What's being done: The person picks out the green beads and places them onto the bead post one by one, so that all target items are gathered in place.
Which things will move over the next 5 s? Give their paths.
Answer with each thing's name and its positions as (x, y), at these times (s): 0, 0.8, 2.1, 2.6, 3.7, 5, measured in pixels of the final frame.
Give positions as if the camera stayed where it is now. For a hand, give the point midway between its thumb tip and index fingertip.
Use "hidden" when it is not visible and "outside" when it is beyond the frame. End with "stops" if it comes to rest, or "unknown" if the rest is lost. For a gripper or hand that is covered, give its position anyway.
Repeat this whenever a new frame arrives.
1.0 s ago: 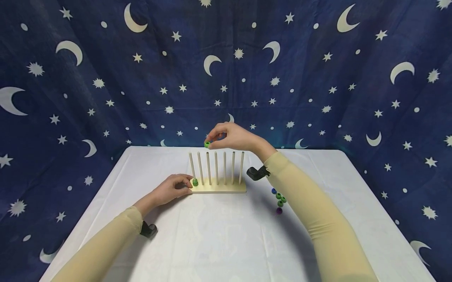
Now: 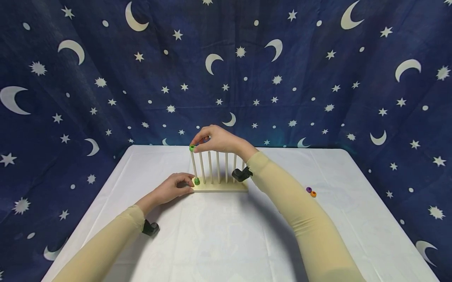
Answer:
green bead: (192, 148) (191, 149) (197, 178) stops
right hand: (194, 150) (192, 151) (194, 150) (202, 144) (242, 145) (293, 179)

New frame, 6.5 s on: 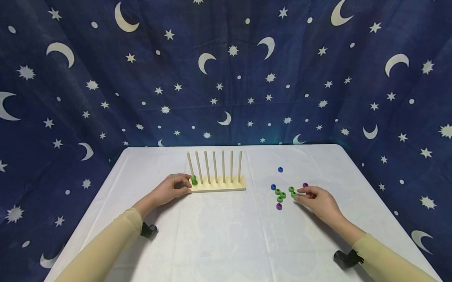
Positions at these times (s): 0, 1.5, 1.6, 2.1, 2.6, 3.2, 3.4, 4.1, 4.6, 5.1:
green bead: (294, 194) (294, 196) (294, 196) (294, 195) (294, 195) (293, 180) (291, 172) (274, 150) (260, 143) (248, 141)
right hand: (299, 196) (298, 199) (298, 199) (298, 199) (298, 199) (296, 183) (294, 175) (276, 152) (262, 146) (250, 143)

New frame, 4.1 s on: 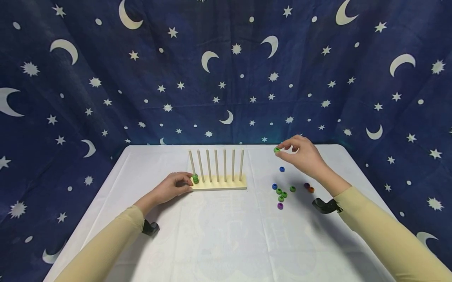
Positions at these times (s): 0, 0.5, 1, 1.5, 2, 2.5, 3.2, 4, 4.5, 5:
green bead: (277, 150) (262, 143) (250, 141) (240, 141) (226, 139) (215, 139) (199, 139) (190, 146) stops
right hand: (279, 152) (264, 145) (252, 143) (241, 143) (228, 141) (216, 140) (200, 140) (191, 148) stops

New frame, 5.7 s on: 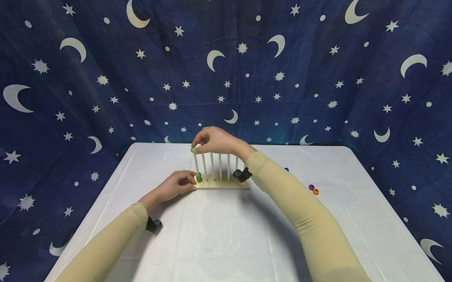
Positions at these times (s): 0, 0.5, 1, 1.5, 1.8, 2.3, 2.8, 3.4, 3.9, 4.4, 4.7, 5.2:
green bead: (194, 149) (193, 150) (199, 173) stops
right hand: (194, 151) (195, 151) (201, 146) (227, 139) (245, 142) (264, 149) (277, 161) (289, 173) (295, 182) (300, 185) (301, 188) (300, 191)

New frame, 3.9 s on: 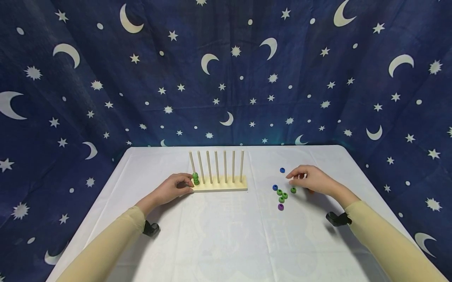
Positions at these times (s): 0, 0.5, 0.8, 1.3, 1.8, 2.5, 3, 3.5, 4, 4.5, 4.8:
green bead: (293, 190) (293, 190) (293, 190) (293, 190) (293, 190) (294, 189) (295, 182) (288, 165) (274, 150) (264, 147) (259, 145)
right hand: (291, 182) (296, 185) (297, 188) (297, 191) (296, 191) (296, 191) (298, 183) (290, 166) (276, 153) (266, 148) (260, 146)

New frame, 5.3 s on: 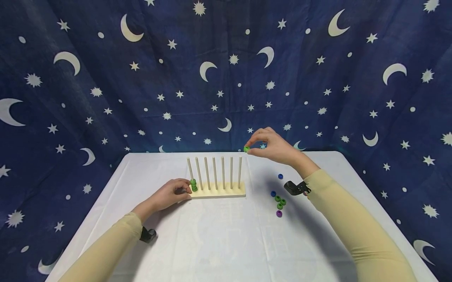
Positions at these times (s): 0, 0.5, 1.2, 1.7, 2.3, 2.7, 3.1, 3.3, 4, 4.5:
green bead: (246, 149) (238, 148) (225, 149) (212, 149) (198, 153) (191, 154) (189, 154) (188, 154) (187, 156) (192, 177)
right hand: (249, 150) (240, 150) (226, 151) (213, 151) (199, 154) (192, 156) (190, 156) stops

